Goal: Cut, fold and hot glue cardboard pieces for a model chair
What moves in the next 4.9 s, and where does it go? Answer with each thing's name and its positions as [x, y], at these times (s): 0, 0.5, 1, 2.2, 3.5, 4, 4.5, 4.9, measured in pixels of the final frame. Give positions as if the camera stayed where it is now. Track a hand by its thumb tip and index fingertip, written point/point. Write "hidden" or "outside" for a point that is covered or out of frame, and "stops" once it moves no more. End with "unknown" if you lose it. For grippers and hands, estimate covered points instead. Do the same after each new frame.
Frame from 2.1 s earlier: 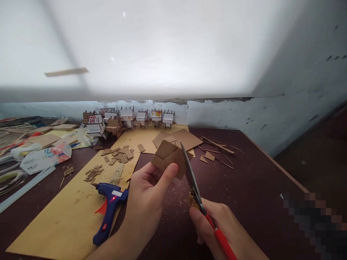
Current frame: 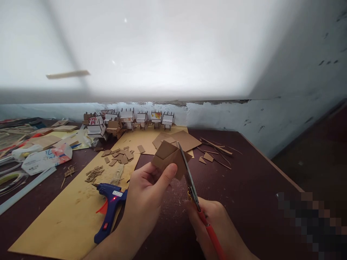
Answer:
scissors with red and yellow handles: [195, 196] [203, 187] [219, 175] [217, 180] [210, 182] [216, 177] [214, 180] [220, 174]
small layered brown cardboard piece: [170, 160] [170, 159] [185, 175] [191, 180] [192, 183] [195, 186] [194, 184] [195, 194]
left hand: [178, 163]/[175, 176] [177, 162]/[176, 167] [189, 175]/[190, 185] [202, 188]/[201, 192] [193, 181]/[193, 193] [195, 181]/[196, 187] [190, 178]/[184, 174] [196, 187]/[192, 181]
right hand: [180, 199]/[201, 224] [190, 190]/[199, 220] [203, 176]/[201, 198] [195, 195]/[202, 196] [189, 200]/[196, 204] [194, 196]/[205, 198] [193, 198]/[203, 202] [200, 185]/[206, 192]

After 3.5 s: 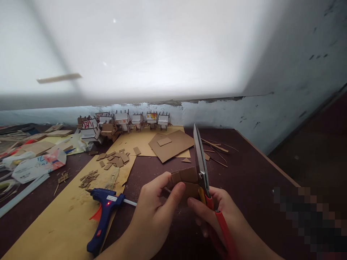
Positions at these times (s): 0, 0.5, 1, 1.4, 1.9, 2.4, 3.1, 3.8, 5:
scissors with red and yellow handles: [204, 182] [209, 177] [207, 180] [213, 173] [202, 179] [212, 165] [213, 166] [213, 172] [214, 171]
small layered brown cardboard piece: [185, 184] [188, 187] [187, 185] [189, 196] [190, 215] [198, 194] [198, 196] [195, 204] [199, 206]
left hand: [185, 183]/[186, 194] [187, 183]/[189, 188] [182, 179]/[177, 175] [189, 188]/[185, 182] [194, 198]/[195, 195] [191, 190]/[188, 175] [194, 198]/[189, 178] [184, 188]/[180, 171] [184, 187]/[179, 184]
right hand: [183, 202]/[190, 205] [187, 198]/[199, 198] [186, 200]/[197, 203] [193, 186]/[200, 192] [188, 196]/[198, 205] [200, 177]/[219, 199] [200, 178]/[215, 197] [201, 190]/[214, 207] [202, 189]/[213, 205]

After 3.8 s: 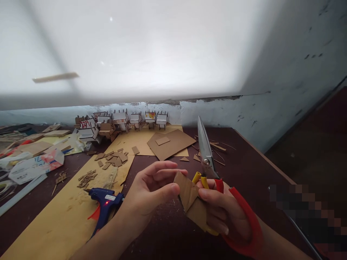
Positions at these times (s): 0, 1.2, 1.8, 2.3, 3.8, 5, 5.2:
scissors with red and yellow handles: [209, 170] [210, 169] [197, 177] [201, 170] [204, 163] [209, 165] [209, 165]
small layered brown cardboard piece: [192, 201] [196, 203] [189, 210] [193, 201] [190, 194] [190, 189] [190, 189]
left hand: [181, 186]/[178, 169] [181, 184]/[177, 182] [188, 200]/[191, 191] [187, 195]/[187, 187] [174, 195]/[176, 180] [183, 187]/[182, 184] [180, 186]/[184, 182]
right hand: [198, 187]/[210, 204] [198, 187]/[210, 202] [187, 198]/[197, 203] [191, 187]/[201, 194] [191, 183]/[201, 191] [195, 181]/[199, 181] [194, 181]/[199, 182]

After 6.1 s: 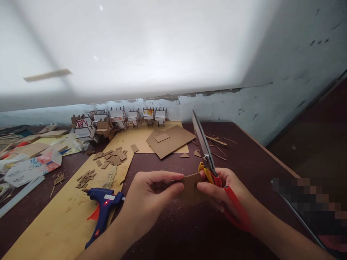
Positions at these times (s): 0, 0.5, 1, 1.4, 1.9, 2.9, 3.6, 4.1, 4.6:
small layered brown cardboard piece: [191, 188] [190, 187] [190, 187] [194, 196] [198, 192] [199, 193] [195, 200] [189, 189] [159, 149]
left hand: [184, 184]/[185, 178] [183, 183]/[184, 176] [182, 181]/[183, 175] [186, 185]/[187, 180] [197, 206]/[191, 177] [196, 209]/[191, 181] [192, 193]/[191, 184] [186, 186]/[184, 175] [153, 154]/[147, 145]
right hand: [193, 186]/[200, 183] [193, 186]/[200, 186] [192, 187]/[200, 187] [193, 181]/[203, 194] [197, 177]/[206, 189] [198, 178]/[204, 187] [193, 183]/[197, 191] [193, 176]/[198, 193] unknown

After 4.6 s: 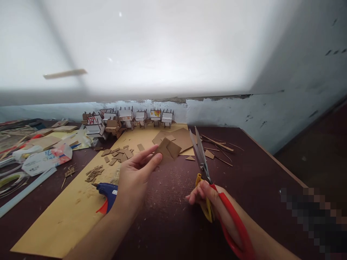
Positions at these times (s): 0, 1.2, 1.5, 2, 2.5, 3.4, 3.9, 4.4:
left hand: [163, 154]/[157, 145] [158, 152]/[150, 142] [158, 152]/[151, 143] [158, 152]/[152, 143] [157, 152]/[150, 142] [160, 154]/[156, 140] [161, 154]/[157, 140] [158, 153]/[154, 139]

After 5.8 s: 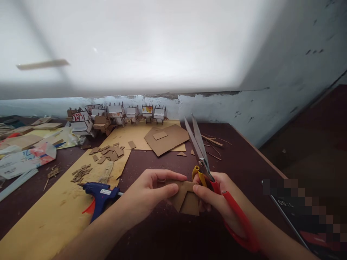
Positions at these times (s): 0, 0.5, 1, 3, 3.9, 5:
scissors with red and yellow handles: [204, 165] [197, 176] [196, 177] [205, 200] stops
small layered brown cardboard piece: [184, 197] [182, 200] [181, 199] [152, 166] stops
left hand: [183, 186]/[188, 179] [182, 184]/[185, 180] [182, 186]/[181, 181] [158, 158]/[158, 164] [159, 161]/[157, 169] [160, 162]/[160, 170]
right hand: [190, 183]/[196, 192] [189, 192]/[193, 200] [189, 195]/[192, 203] [198, 215]/[220, 222] [197, 213]/[218, 222] [195, 212]/[219, 223]

